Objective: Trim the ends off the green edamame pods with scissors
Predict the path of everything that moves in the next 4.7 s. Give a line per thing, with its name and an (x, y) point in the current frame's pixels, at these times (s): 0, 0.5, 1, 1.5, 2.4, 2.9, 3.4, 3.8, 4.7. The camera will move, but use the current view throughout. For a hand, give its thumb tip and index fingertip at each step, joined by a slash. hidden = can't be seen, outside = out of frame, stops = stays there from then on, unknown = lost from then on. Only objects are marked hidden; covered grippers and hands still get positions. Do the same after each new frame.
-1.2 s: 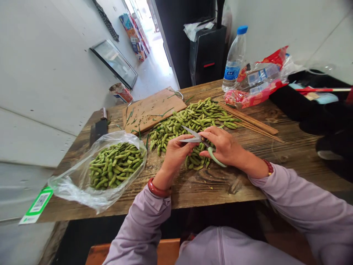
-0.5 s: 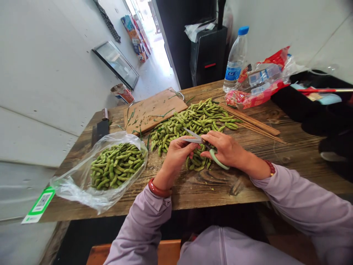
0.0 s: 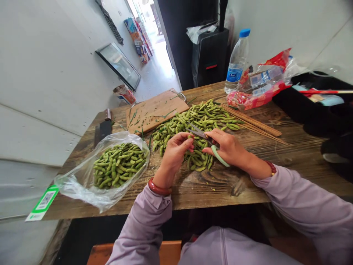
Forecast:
green edamame pod: hidden hidden hidden hidden (185, 147) (189, 141) stops
left hand: (196, 140)/(193, 138) (193, 138)/(190, 136) (197, 140)/(194, 140) (194, 137)/(190, 137) (186, 150)/(190, 147) (197, 143)/(196, 142) (200, 144)/(199, 144) (197, 143)/(198, 143) (195, 143)/(194, 145)

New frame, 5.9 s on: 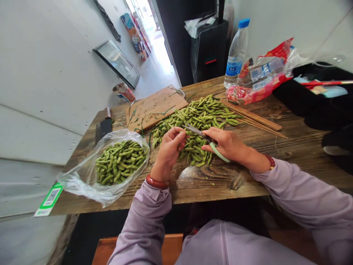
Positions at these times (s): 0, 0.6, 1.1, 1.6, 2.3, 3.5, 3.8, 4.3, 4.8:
left hand: (188, 133)/(184, 134) (193, 138)/(190, 141) (192, 138)/(189, 139) (198, 139)/(195, 138) (196, 141)/(196, 139) (193, 136)/(188, 137) (194, 135)/(188, 138) (183, 128)/(179, 133) (187, 139)/(188, 141)

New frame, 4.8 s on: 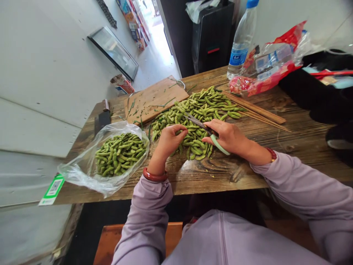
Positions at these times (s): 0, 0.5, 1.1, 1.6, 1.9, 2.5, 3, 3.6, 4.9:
green edamame pod: hidden (185, 136) (178, 129) (178, 128) (180, 130) (182, 132) (184, 127) (186, 134) (186, 137)
left hand: (187, 132)/(188, 134) (186, 139)/(188, 139) (190, 128)/(186, 128) (192, 130)/(188, 128) (195, 130)/(191, 129) (195, 131)/(193, 132) (190, 129)/(186, 129) (194, 129)/(191, 129) (193, 126)/(190, 128)

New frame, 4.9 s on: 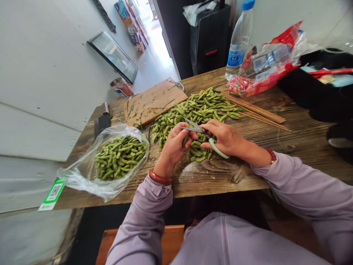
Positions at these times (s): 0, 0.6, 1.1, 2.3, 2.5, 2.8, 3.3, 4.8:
scissors with pale green handles: (204, 132) (204, 132) (204, 131) (208, 124) (207, 124) (206, 123) (205, 123) (204, 130)
left hand: (192, 128)/(190, 129) (192, 127)/(190, 130) (196, 130)/(198, 134) (127, 133)/(128, 131) (111, 146)/(115, 143) (141, 137)/(144, 136) (191, 132)/(193, 127) (194, 132)/(188, 132)
right hand: (202, 145)/(198, 130) (202, 145)/(198, 130) (202, 144)/(199, 131) (205, 135)/(204, 124) (204, 136)/(204, 126) (205, 135)/(204, 125) (203, 134)/(203, 124) (203, 141)/(200, 130)

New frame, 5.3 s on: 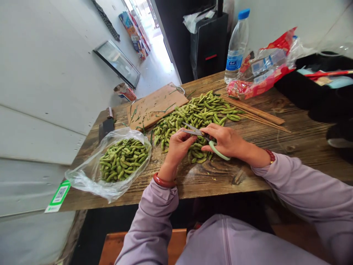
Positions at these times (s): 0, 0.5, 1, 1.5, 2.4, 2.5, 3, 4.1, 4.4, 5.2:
left hand: (197, 137)/(198, 136) (197, 138)/(198, 137) (196, 139)/(196, 137) (189, 131)/(186, 130) (192, 132)/(189, 136) (191, 131)/(187, 134) (183, 126)/(184, 134) (192, 134)/(188, 132) (192, 131)/(193, 130) (199, 137)/(197, 135)
right hand: (203, 148)/(199, 133) (204, 146)/(200, 137) (205, 146)/(201, 137) (204, 143)/(201, 130) (203, 144)/(202, 134) (204, 144)/(202, 135) (205, 140)/(203, 131) (205, 140)/(202, 131) (204, 141)/(202, 131) (204, 149)/(200, 134)

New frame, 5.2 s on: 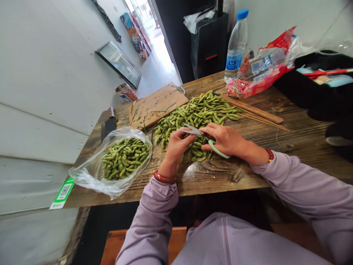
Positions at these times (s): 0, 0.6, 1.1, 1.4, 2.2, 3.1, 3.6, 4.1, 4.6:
scissors with pale green handles: (204, 134) (204, 136) (204, 136) (205, 132) (204, 133) (206, 128) stops
green edamame pod: (186, 135) (186, 136) (185, 136) (185, 130) (189, 137) (179, 139) hidden hidden hidden
green edamame pod: hidden hidden hidden hidden hidden hidden (197, 144) (188, 134) (179, 135)
left hand: (198, 136)/(196, 133) (198, 138)/(197, 136) (197, 139)/(196, 135) (192, 134)/(190, 133) (196, 132)/(195, 135) (182, 125)/(180, 133) (201, 147)/(202, 146) (195, 135)/(192, 135) (184, 130)/(182, 132)
right hand: (203, 147)/(200, 132) (204, 146)/(200, 136) (204, 146)/(200, 136) (204, 143)/(201, 132) (202, 145)/(199, 132) (204, 139)/(202, 130) stops

